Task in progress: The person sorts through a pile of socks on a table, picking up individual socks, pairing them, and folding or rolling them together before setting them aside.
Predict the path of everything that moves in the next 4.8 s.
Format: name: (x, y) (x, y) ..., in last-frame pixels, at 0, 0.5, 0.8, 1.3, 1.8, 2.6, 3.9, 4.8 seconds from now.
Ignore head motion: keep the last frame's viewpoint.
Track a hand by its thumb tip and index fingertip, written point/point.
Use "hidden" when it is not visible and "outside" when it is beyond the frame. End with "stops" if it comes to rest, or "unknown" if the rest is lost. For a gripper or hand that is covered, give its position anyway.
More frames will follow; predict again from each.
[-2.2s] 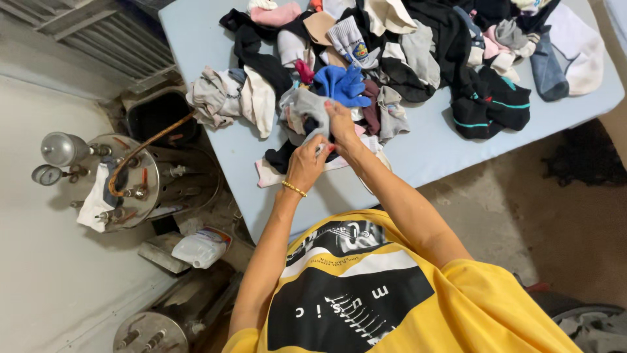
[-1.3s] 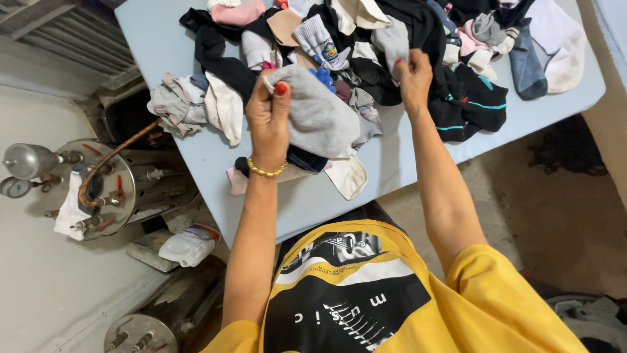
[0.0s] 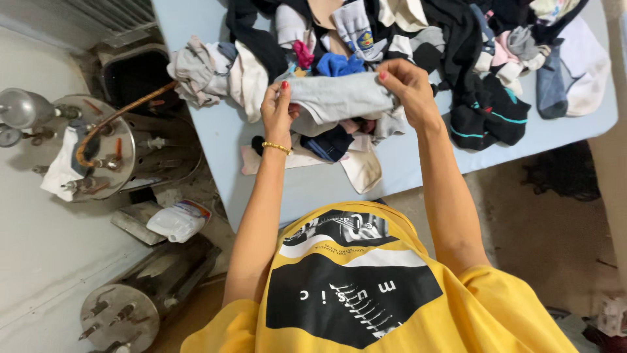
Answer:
plain gray sock: (312, 120) (297, 110) (297, 110) (297, 110) (297, 110) (328, 96) (290, 175) (285, 176)
light gray sock: (338, 96) (324, 64) stops
gray sock with bunny print: (391, 122) (375, 110) (372, 107) (366, 110) (393, 137) stops
left hand: (285, 87)/(290, 89) (364, 146)/(362, 115) (384, 126)/(373, 131) (361, 129)/(371, 124) (351, 156)/(356, 145) (349, 147)/(340, 133) (254, 165)/(244, 157) (273, 136)/(271, 133)
right hand: (381, 76)/(380, 74) (379, 129)/(380, 122) (393, 135)/(400, 99) (391, 106)/(365, 109) (422, 129)/(425, 124) (372, 81)/(374, 67) (333, 144)/(328, 141) (288, 143)/(275, 131)

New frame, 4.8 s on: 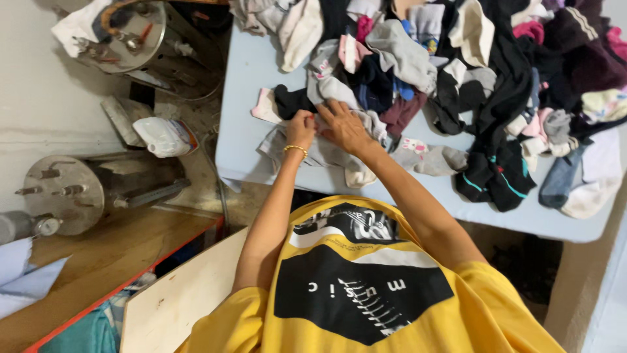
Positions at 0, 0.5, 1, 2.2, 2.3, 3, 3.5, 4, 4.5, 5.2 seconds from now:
gray sock with bunny print: (326, 80) (337, 96) (392, 119) (432, 133) (434, 125) (412, 152) (434, 149) (516, 162) (452, 147) (417, 146)
whitish ankle sock: (370, 126) (351, 126) (331, 105) stops
left hand: (310, 114)/(309, 112) (317, 87)/(315, 83) (377, 107)/(373, 95) (396, 117)/(402, 109) (391, 116)/(396, 110) (390, 150)/(383, 133) (402, 165)/(414, 145) (397, 160)/(413, 136) (421, 150)/(422, 124) (386, 153)/(388, 134)
right hand: (327, 127)/(321, 110) (379, 136)/(375, 128) (410, 130)/(409, 133) (469, 156)/(468, 140) (474, 158)/(469, 148) (434, 157)/(444, 141) (468, 150)/(468, 142) (547, 171)/(561, 157) (486, 157)/(496, 147) (442, 151)/(457, 134)

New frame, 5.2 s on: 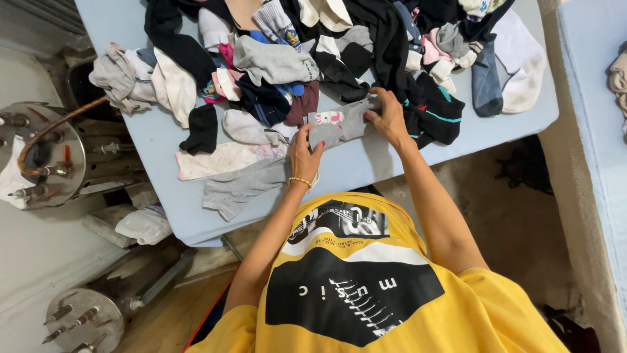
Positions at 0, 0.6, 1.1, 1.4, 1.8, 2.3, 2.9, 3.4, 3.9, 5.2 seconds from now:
gray sock with bunny print: (343, 142) (343, 142) (343, 142) (343, 142) (343, 142) (318, 151) (293, 160) (149, 260) (46, 322) outside
gray sock with bunny print: (343, 123) (343, 123) (353, 109) (343, 115) (375, 89) (346, 116) (310, 148) (206, 192) (135, 242) (5, 176)
left hand: (320, 143)/(311, 126) (321, 141)/(320, 124) (329, 143)/(324, 117) (343, 150)/(349, 138) (352, 150)/(343, 115) (348, 147)/(334, 139) (294, 144)/(310, 140) (190, 214)/(188, 197) (125, 274)/(105, 259) outside
right hand: (368, 114)/(371, 92) (371, 109)/(369, 89) (344, 143)/(336, 124) (365, 107)/(363, 103) (371, 102)/(373, 92) (365, 112)/(367, 103) (315, 158)/(307, 145) (196, 189)/(197, 160) (106, 227)/(107, 221) outside

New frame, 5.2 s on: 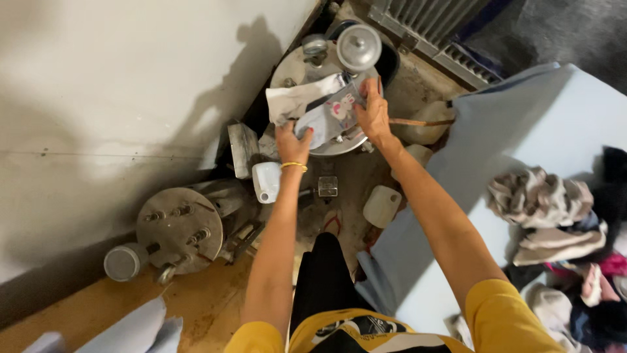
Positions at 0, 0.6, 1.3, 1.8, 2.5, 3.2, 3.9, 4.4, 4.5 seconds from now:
light gray sock: (593, 298) (593, 298) (593, 298) (593, 298) (593, 298) (523, 291) (546, 321) (521, 297) (521, 297)
gray sock with bunny print: (330, 118) (322, 114) (355, 95) (350, 112) (358, 89) stops
gray sock with bunny print: (335, 112) (325, 110) (360, 91) (356, 107) (377, 86) stops
blue knit glove: hidden hidden hidden hidden hidden outside outside (624, 341) outside
left hand: (311, 130)/(296, 122) (306, 126)/(298, 113) (337, 116)/(342, 102) (326, 131)/(334, 118) (463, 214)/(474, 209) (545, 315)/(541, 298) (570, 339)/(600, 330) (603, 291)/(610, 282) (622, 330)/outside
right hand: (359, 105)/(364, 92) (330, 113)/(344, 111) (368, 94)/(368, 90) (362, 125)/(353, 115) (469, 240)/(476, 225) (532, 343)/(556, 334) (543, 337)/(578, 332) outside/(569, 342) outside/(613, 351)

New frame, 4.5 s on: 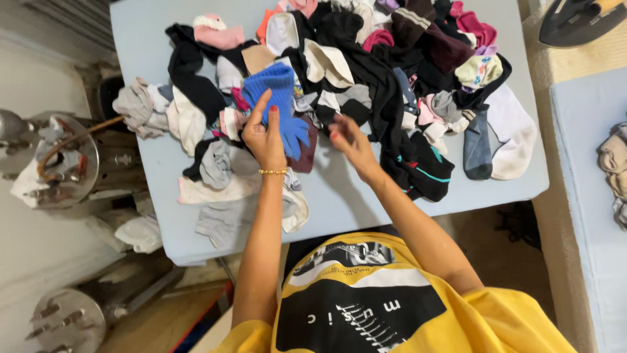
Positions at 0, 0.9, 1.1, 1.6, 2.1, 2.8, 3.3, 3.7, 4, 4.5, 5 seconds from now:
blue knit glove: (271, 88) (325, 161) (322, 166) (317, 165) (332, 162) (342, 164) (350, 164) (350, 163) (336, 165) (343, 165) (338, 167)
blue knit glove: (291, 129) (357, 162) (343, 174) (346, 168) (364, 163) (364, 166) (386, 167) (390, 166) (371, 168) (368, 163) (397, 175)
left hand: (275, 112)/(268, 97) (312, 165)/(301, 157) (315, 173)/(309, 164) (314, 169)/(306, 165) (324, 170)/(318, 161) (345, 171)/(335, 163) (342, 165)/(337, 160) (343, 165)/(340, 162) (313, 160)/(311, 156) (335, 170)/(330, 164) (321, 167)/(318, 162)
right hand: (337, 134)/(333, 121) (367, 162)/(367, 148) (350, 158)/(354, 150) (355, 162)/(364, 150) (337, 176)/(350, 159) (362, 165)/(367, 163) (393, 167)/(397, 164) (396, 165)/(401, 157) (383, 166)/(388, 154) (376, 171)/(373, 156) (355, 172)/(366, 152)

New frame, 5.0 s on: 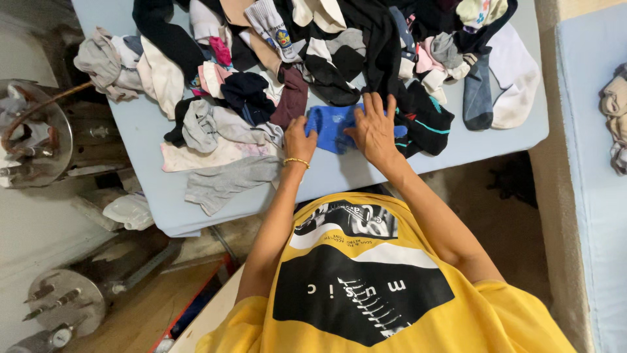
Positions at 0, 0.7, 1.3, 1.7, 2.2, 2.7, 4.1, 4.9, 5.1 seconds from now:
blue knit glove: (329, 126) (318, 125) (317, 128) (317, 126) (313, 130) (318, 132) (306, 123) (307, 126) (310, 128)
blue knit glove: (394, 130) (374, 142) (374, 142) (374, 142) (374, 142) (374, 142) (339, 129) (347, 117) (358, 115)
left hand: (311, 128)/(308, 122) (309, 133)/(301, 122) (308, 125)/(308, 118) (317, 137)/(314, 121) (312, 139)/(304, 131) (303, 133)/(299, 129) (279, 125)/(271, 119) (291, 128)/(277, 121) (295, 128)/(281, 122)
right hand: (348, 132)/(359, 110) (329, 141)/(333, 117) (328, 153)/(320, 125) (324, 137)/(319, 128) (312, 133)/(313, 125) (330, 125)/(331, 123) (335, 132)/(337, 116) (362, 117)/(372, 116) (380, 116)/(390, 113)

